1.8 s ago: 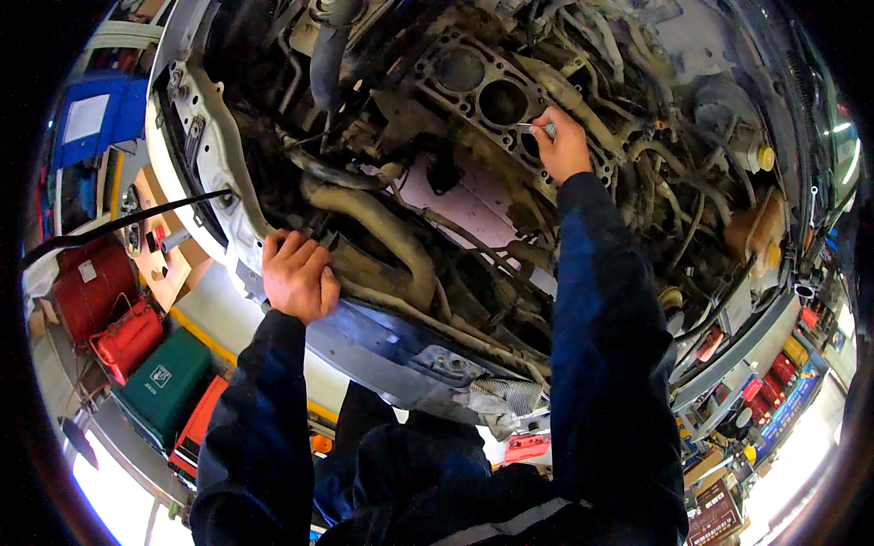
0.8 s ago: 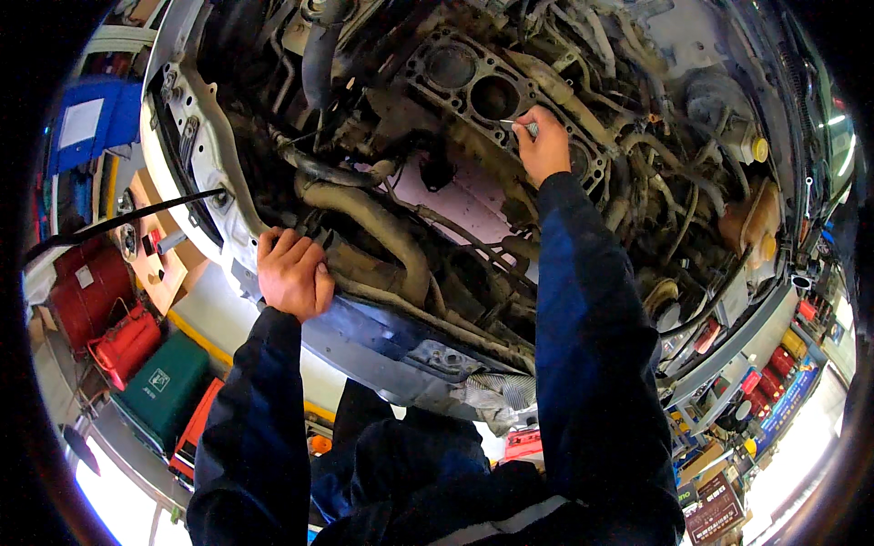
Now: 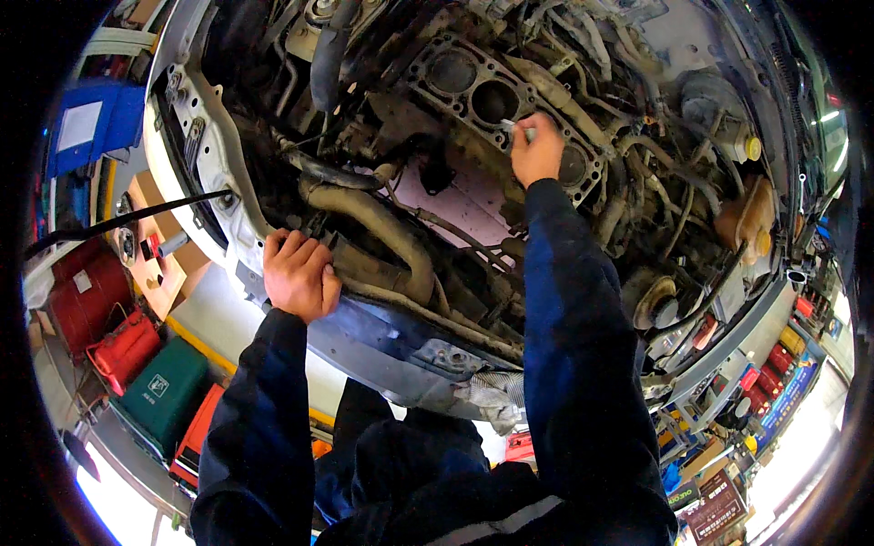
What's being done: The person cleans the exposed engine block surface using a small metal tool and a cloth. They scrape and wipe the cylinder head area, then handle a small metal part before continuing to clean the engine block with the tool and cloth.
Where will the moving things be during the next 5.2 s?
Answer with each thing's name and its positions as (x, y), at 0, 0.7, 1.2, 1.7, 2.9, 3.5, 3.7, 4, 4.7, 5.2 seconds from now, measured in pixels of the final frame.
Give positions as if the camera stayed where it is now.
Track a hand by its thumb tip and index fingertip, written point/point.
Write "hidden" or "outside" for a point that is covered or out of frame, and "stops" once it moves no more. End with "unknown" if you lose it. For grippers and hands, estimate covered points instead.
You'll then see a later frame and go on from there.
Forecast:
small metal scraper blade: (515, 128) (496, 134) (486, 127) (491, 131) (523, 174) (514, 169) (536, 188) (522, 170) (539, 168) (523, 167)
right hand: (516, 127)/(522, 127) (497, 136)/(504, 136) (491, 131)/(497, 132) (490, 130)/(497, 131) (524, 175)/(531, 178) (519, 171)/(522, 173) (534, 185)/(541, 188) (524, 171)/(532, 173) (540, 171)/(545, 172) (530, 169)/(535, 170)

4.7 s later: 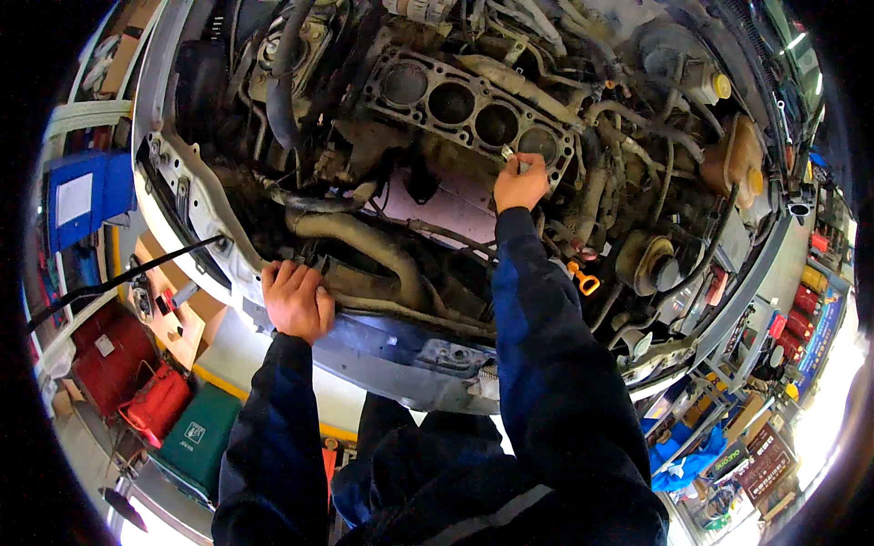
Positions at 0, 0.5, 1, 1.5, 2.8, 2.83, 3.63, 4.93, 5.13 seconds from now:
small metal scraper blade: (511, 157) (495, 159) (487, 159) (520, 154) (537, 119) (538, 119) (538, 121) (523, 138) (520, 148)
right hand: (513, 160)/(518, 159) (502, 159)/(507, 159) (485, 156)/(492, 156) (517, 147)/(525, 146) (539, 116)/(540, 113) (539, 117)/(540, 114) (538, 125)/(540, 121) (527, 139)/(531, 135) (522, 145)/(528, 142)

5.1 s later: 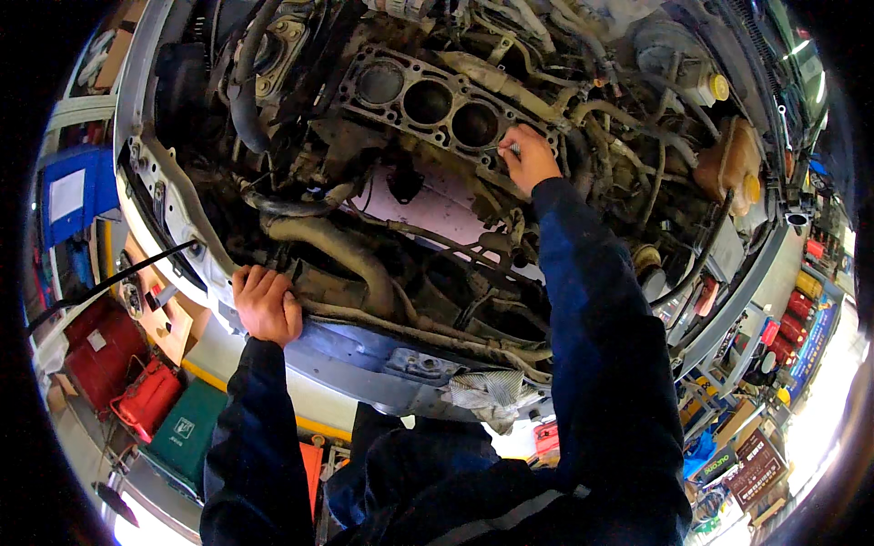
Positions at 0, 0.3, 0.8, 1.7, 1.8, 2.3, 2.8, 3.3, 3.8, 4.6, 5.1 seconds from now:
small metal scraper blade: (504, 147) (503, 140) (549, 139) (560, 151) (563, 149) (564, 160) (558, 165) (554, 175) (543, 169) (546, 181) (543, 183)
right hand: (506, 144)/(512, 141) (504, 143)/(510, 139) (548, 139)/(552, 135) (563, 153)/(569, 150) (564, 152)/(570, 148) (567, 157)/(571, 153) (562, 165)/(565, 163) (554, 176)/(557, 172) (541, 173)/(548, 170) (549, 182)/(556, 178) (545, 187)/(554, 182)

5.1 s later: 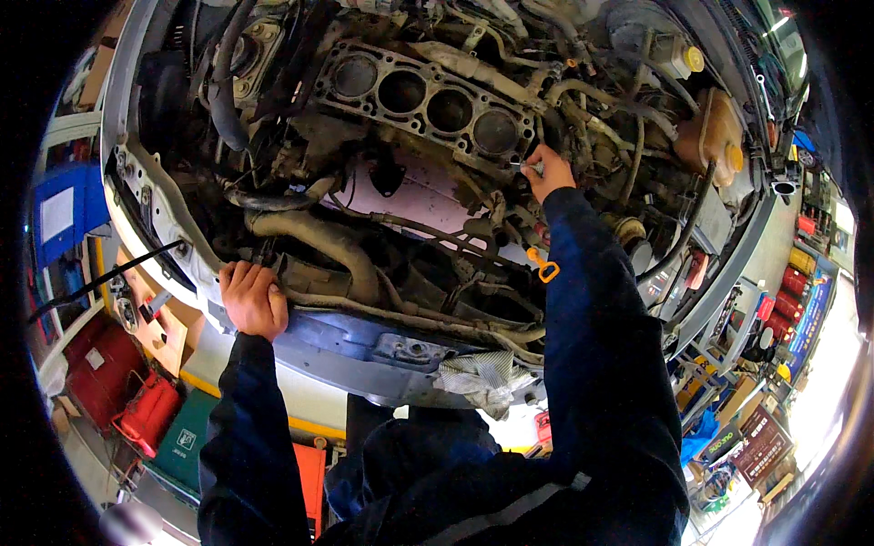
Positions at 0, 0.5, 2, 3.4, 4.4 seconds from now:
small metal scraper blade: (523, 165) (525, 171) (468, 157) (384, 280) (264, 500)
left hand: (275, 286)/(271, 281) (276, 285)/(270, 283) (280, 286)/(274, 280) (287, 273)/(286, 264) (260, 489)/(258, 475)
right hand: (525, 169)/(533, 163) (524, 175)/(533, 168) (473, 161)/(483, 160) (380, 287)/(387, 271) (280, 516)/(286, 528)

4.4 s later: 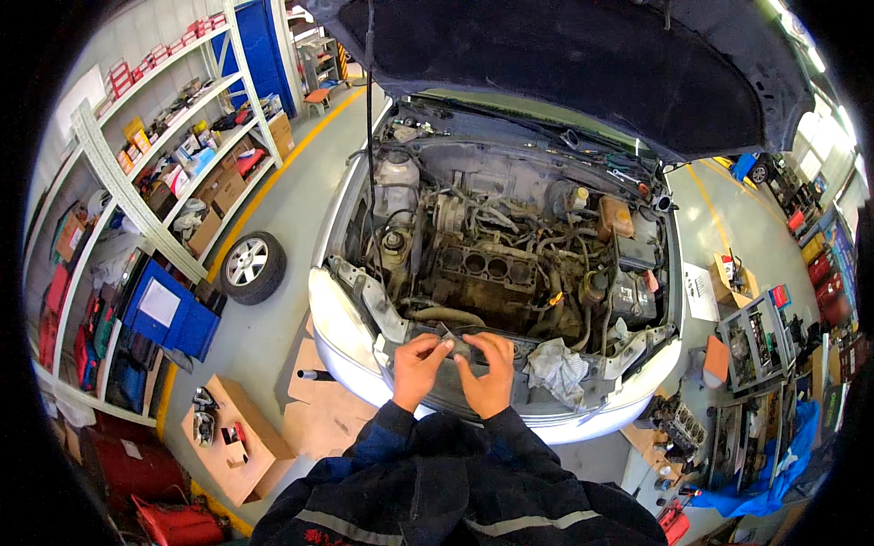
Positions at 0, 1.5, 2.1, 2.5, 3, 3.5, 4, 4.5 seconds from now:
small metal scraper blade: (453, 343) (441, 357) (446, 361) (449, 363) (439, 359) (448, 364) (447, 364) (438, 367)
left hand: (449, 345)/(445, 350) (447, 359)/(442, 356) (451, 365)/(445, 359) stops
right hand: (460, 355)/(470, 338) (454, 366)/(456, 355) (461, 363)/(466, 358) (469, 356)/(475, 353) (455, 365)/(458, 359) (460, 364)/(466, 359) (458, 369)/(459, 361) (452, 372)/(453, 359)

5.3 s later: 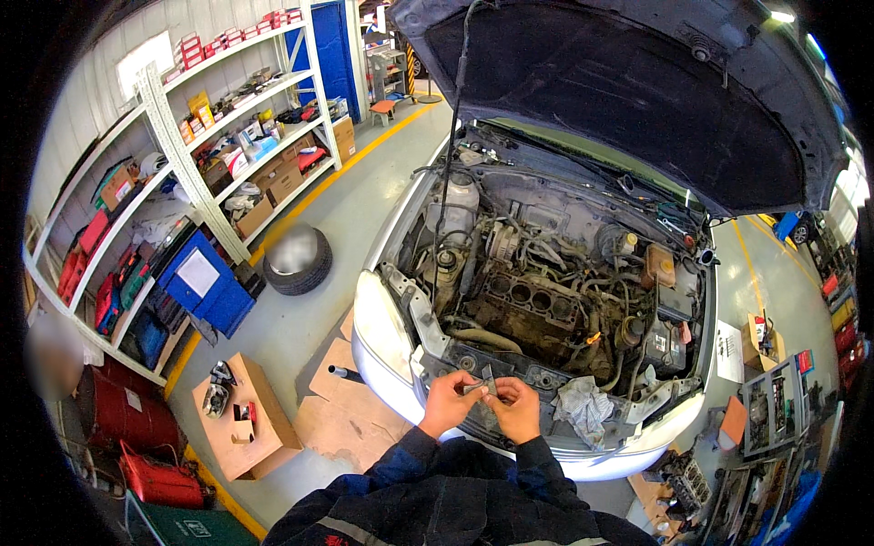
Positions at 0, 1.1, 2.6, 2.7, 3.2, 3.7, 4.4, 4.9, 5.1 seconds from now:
left hand: (485, 388)/(476, 388) (483, 387)/(477, 382) (466, 382)/(464, 377) (468, 383)/(467, 377) (477, 389)/(473, 385) stops

